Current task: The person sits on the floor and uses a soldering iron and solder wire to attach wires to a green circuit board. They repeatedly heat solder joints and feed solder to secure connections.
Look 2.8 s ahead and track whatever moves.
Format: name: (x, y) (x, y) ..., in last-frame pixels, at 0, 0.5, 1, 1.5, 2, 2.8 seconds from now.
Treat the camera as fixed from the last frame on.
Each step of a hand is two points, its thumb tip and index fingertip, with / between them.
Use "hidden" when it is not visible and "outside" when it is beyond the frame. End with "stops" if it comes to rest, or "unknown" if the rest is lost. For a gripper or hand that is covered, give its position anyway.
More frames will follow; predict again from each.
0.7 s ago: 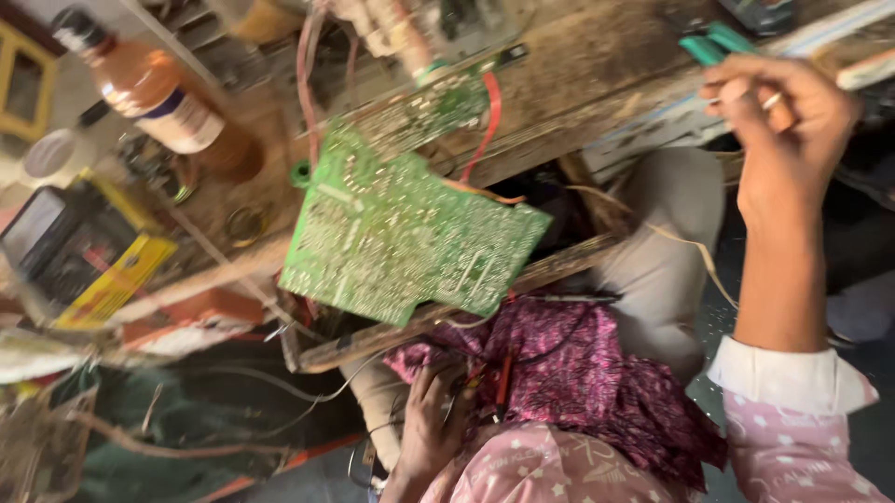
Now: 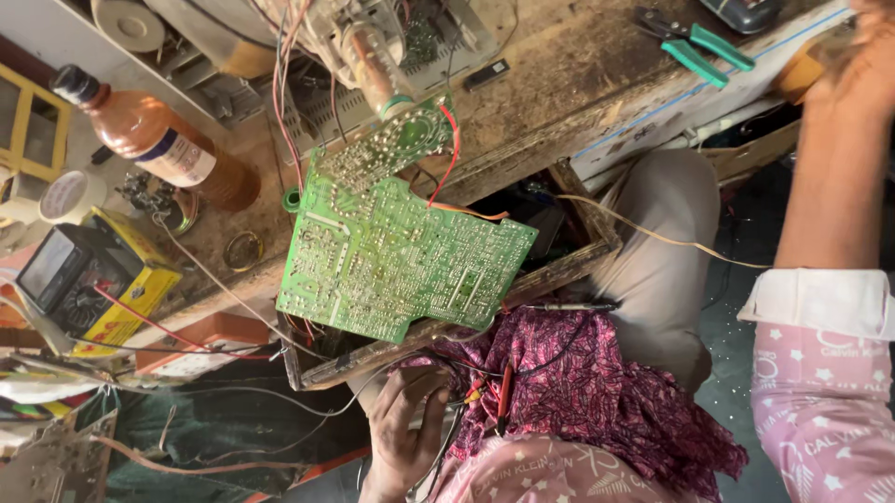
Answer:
soldering iron with black handle: hidden hidden (630, 129) (619, 133) (618, 138) (624, 160)
left hand: (443, 388)/(441, 372) (471, 309)/(466, 288) (528, 231)/(468, 157) (533, 223)/(471, 149) (531, 228)/(472, 153) (537, 232)/(474, 161)
right hand: outside (799, 96)/(786, 87) (704, 149)/(698, 127) (697, 153)/(689, 133) (694, 162)/(689, 137) (700, 188)/(713, 156)

